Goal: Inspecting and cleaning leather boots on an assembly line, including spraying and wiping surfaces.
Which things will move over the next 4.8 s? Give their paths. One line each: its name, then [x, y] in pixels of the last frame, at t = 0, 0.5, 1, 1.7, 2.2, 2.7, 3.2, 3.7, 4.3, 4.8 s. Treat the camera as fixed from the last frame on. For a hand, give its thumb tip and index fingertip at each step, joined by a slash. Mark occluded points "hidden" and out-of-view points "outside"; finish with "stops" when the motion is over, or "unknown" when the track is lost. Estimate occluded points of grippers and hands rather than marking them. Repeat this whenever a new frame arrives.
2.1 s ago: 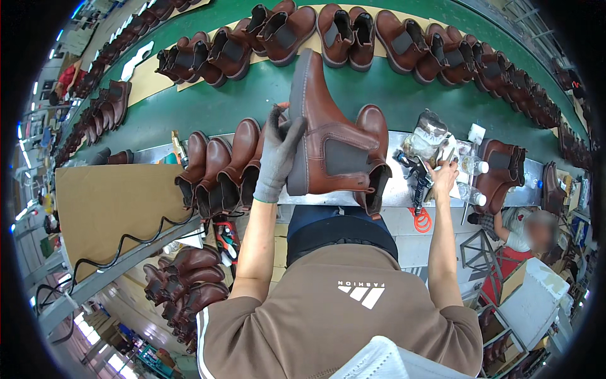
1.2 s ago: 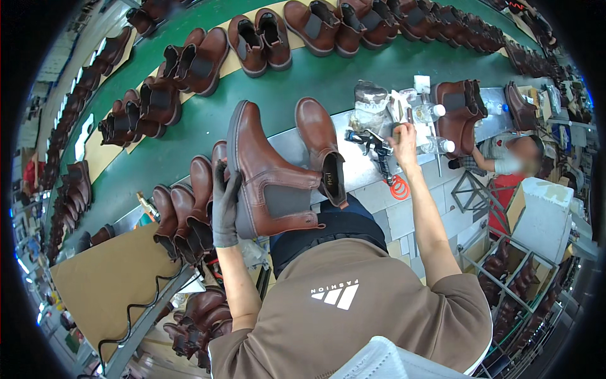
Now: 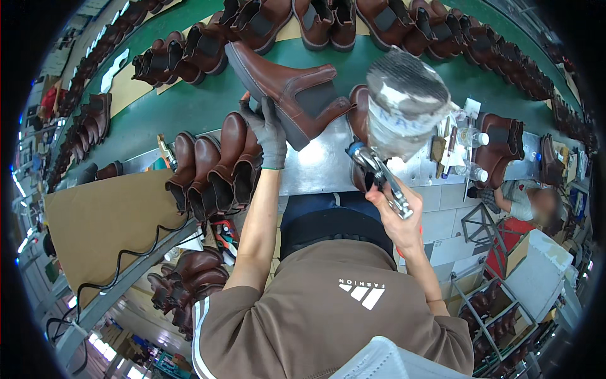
brown leather Chelsea boot: [289, 93] [287, 93] [303, 118] [314, 147] [319, 148] [327, 149] [324, 144] [321, 119] [307, 99] [306, 134]
brown leather Chelsea boot: [360, 118] [360, 118] [360, 118] [367, 140] [368, 139] [367, 142] [362, 139] [361, 119] [347, 96] [340, 147]
spray gun with wrapped cup: [393, 137] [371, 136] [435, 133] [415, 119] stops
left hand: [264, 99]/[248, 93] [266, 99]/[249, 92] [261, 124]/[274, 112] [328, 117]/[295, 98] [330, 122]/[295, 101] [328, 129]/[303, 105] [306, 129]/[304, 131] [293, 124]/[320, 113] [314, 126]/[319, 104] [317, 134]/[314, 118]
right hand: [365, 199]/[373, 172] [360, 201]/[367, 172] [415, 150]/[415, 155] [347, 123]/[383, 99] [350, 129]/[381, 92] [352, 135]/[394, 100] [378, 131]/[381, 127] [382, 129]/[370, 126] [371, 114]/[362, 112] [337, 129]/[311, 126]

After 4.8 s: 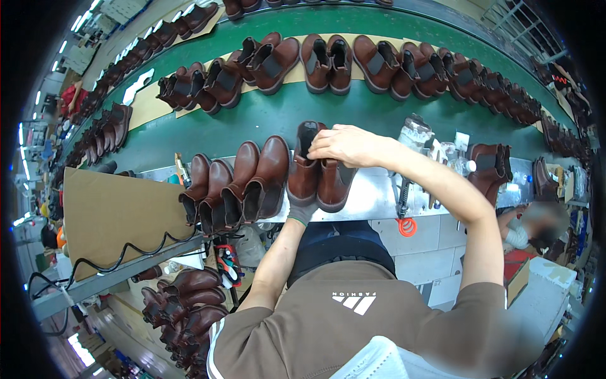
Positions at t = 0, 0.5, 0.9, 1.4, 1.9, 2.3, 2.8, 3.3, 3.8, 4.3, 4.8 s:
brown leather Chelsea boot: [305, 166] [171, 73] [103, 109] [128, 115] [134, 109] stops
brown leather Chelsea boot: [335, 178] [228, 93] [130, 105] [147, 111] stops
brown leather Chelsea boot: [171, 87] [171, 87] [171, 87] [162, 93] [147, 79] [314, 149] [318, 168] [348, 175] [302, 164] [304, 180] [304, 180]
brown leather Chelsea boot: [187, 87] [187, 87] [187, 87] [181, 91] [159, 57] [338, 146] [348, 168] [365, 154] [332, 176] [356, 169] [341, 183]
left hand: [315, 167]/[313, 153] [173, 117]/[185, 91] [135, 132]/[127, 127] [174, 97]/[165, 95] [160, 92]/[153, 87] [340, 184]/[334, 186] [283, 159]/[300, 168] [291, 151]/[318, 156] [288, 168]/[311, 167] [327, 203]/[326, 185] [351, 223]/[328, 190]
right hand: [332, 159]/[309, 156] [199, 54]/[201, 52] [116, 76]/[119, 77] [127, 93]/[127, 94] [230, 58]/[236, 54] [370, 163]/[365, 160] [365, 159]/[362, 167] [379, 165]/[352, 170] [371, 163]/[366, 158] [365, 204]/[358, 191] [330, 195]/[335, 196]

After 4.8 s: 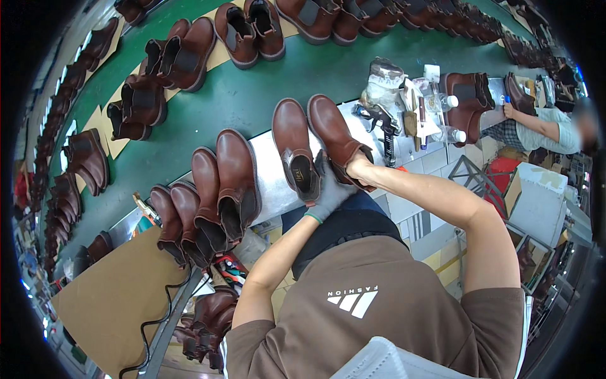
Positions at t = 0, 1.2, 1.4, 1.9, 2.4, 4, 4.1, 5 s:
spray gun with wrapped cup: [382, 99] [382, 99] [382, 99] [382, 99] [382, 99] [418, 98] [408, 98] [361, 82]
brown leather Chelsea boot: [294, 147] [294, 147] [294, 147] [324, 141] [321, 141] [333, 142] [334, 142] [329, 132]
brown leather Chelsea boot: [339, 140] [343, 134] [361, 134] [366, 137] [369, 137] [371, 130] [369, 130] [370, 120]
left hand: [359, 185]/[327, 152] [362, 185]/[356, 174] [358, 202]/[355, 196] [271, 117]/[298, 118] [287, 119]/[309, 113] [334, 109]/[335, 104] [334, 110]/[336, 104] [321, 83]/[328, 74]
right hand: [329, 155]/[334, 155] [371, 175]/[377, 187] [417, 205]/[417, 213] [372, 125]/[361, 128] [380, 128]/[381, 116] [415, 165]/[428, 176] [410, 168]/[423, 179] [370, 143]/[372, 124]

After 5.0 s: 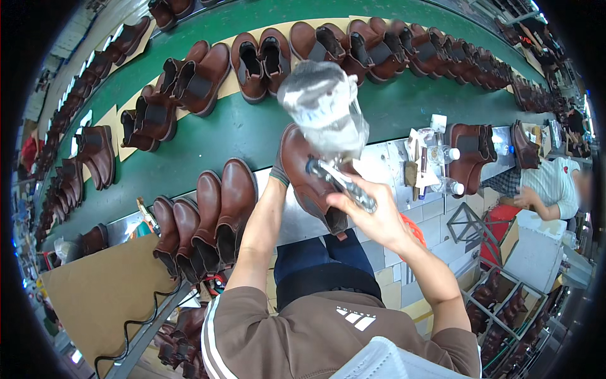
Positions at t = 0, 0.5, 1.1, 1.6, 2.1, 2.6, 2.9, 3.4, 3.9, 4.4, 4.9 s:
spray gun with wrapped cup: [329, 140] [364, 128] [408, 141] [397, 133] [392, 129] [391, 116] [388, 138] [397, 125] [389, 130] [393, 133] [385, 145]
brown leather Chelsea boot: [308, 180] [305, 190] [303, 190] [303, 188] [303, 187] [303, 186] [301, 186] [307, 191] [310, 193] [308, 193] [288, 183]
brown leather Chelsea boot: [343, 171] [339, 185] [339, 184] [340, 181] [341, 180] [341, 179] [336, 179] [343, 184] [344, 183] [343, 184] [336, 180]
left hand: [298, 136]/[305, 126] [304, 155]/[311, 151] [294, 159]/[301, 154] [294, 154]/[302, 148] unknown
right hand: [334, 201]/[338, 181] [355, 184]/[367, 195] [396, 196]/[407, 205] [387, 189]/[400, 200] [380, 183]/[392, 194] [382, 162]/[391, 177] [382, 192]/[397, 204] [384, 172]/[393, 185] [373, 178]/[381, 190] [378, 177]/[379, 181] [379, 187]/[397, 174]

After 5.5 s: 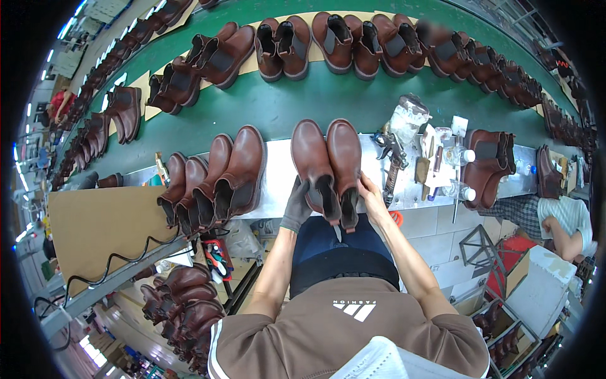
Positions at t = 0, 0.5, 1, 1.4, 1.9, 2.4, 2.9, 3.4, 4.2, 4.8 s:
spray gun with wrapped cup: [401, 135] [401, 135] [401, 135] [401, 135] [401, 135] [401, 135] [401, 135] [409, 135] [406, 122] [412, 124]
brown leather Chelsea boot: [315, 169] [316, 165] [306, 132] [307, 130] [298, 162] [274, 159] [283, 136] [288, 137] [279, 139] [284, 128]
brown leather Chelsea boot: [346, 169] [351, 165] [341, 126] [342, 127] [329, 178] [333, 151] [325, 128] [328, 131] [319, 132] [327, 121]
left hand: [304, 182]/[308, 171] [303, 182]/[318, 172] [286, 158]/[320, 134] [291, 158]/[323, 135] [280, 175]/[307, 157] [254, 136]/[245, 108] [285, 132]/[289, 118] [288, 138]/[293, 125] [293, 135]/[301, 123] [293, 115]/[304, 103]
right hand: [357, 182]/[355, 173] [366, 173]/[357, 169] [366, 147]/[353, 144] [389, 176]/[407, 169] [325, 155]/[310, 145] [277, 112]/[301, 101] [420, 142]/[428, 131] [383, 167]/[385, 158] [370, 182]/[378, 162] [379, 189]/[386, 169]

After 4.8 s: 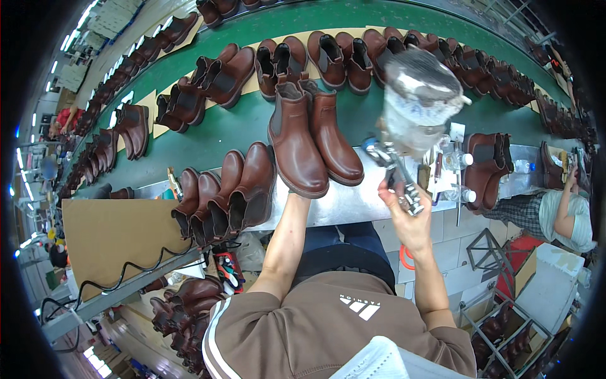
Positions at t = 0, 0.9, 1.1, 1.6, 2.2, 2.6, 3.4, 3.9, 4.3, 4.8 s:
spray gun with wrapped cup: [409, 133] [370, 125] [334, 139] [363, 122] [345, 118] [353, 123] [410, 153] [405, 154] [410, 157] hidden
brown leather Chelsea boot: [295, 142] [294, 132] [293, 132] [295, 134] [283, 140] [283, 143] [317, 178] [311, 184] [210, 85] [154, 115]
brown leather Chelsea boot: [333, 135] [332, 131] [333, 133] [333, 139] [327, 151] [328, 145] [349, 178] [341, 174] [207, 122] [143, 131]
left hand: [303, 130]/[312, 119] [313, 120]/[316, 109] [285, 132]/[293, 116] [297, 135]/[302, 114] [327, 142]/[326, 122] [320, 153]/[322, 137] [296, 172]/[302, 164] [335, 161]/[320, 160] [169, 103]/[166, 101] [134, 114]/[132, 111]
right hand: [384, 192]/[389, 174] [355, 192]/[367, 165] [337, 208]/[344, 177] [349, 191]/[361, 162] [337, 196]/[345, 167] [348, 191]/[356, 162] [389, 185]/[392, 185] [391, 180]/[392, 179] [395, 184]/[399, 181] [410, 201]/[422, 204]

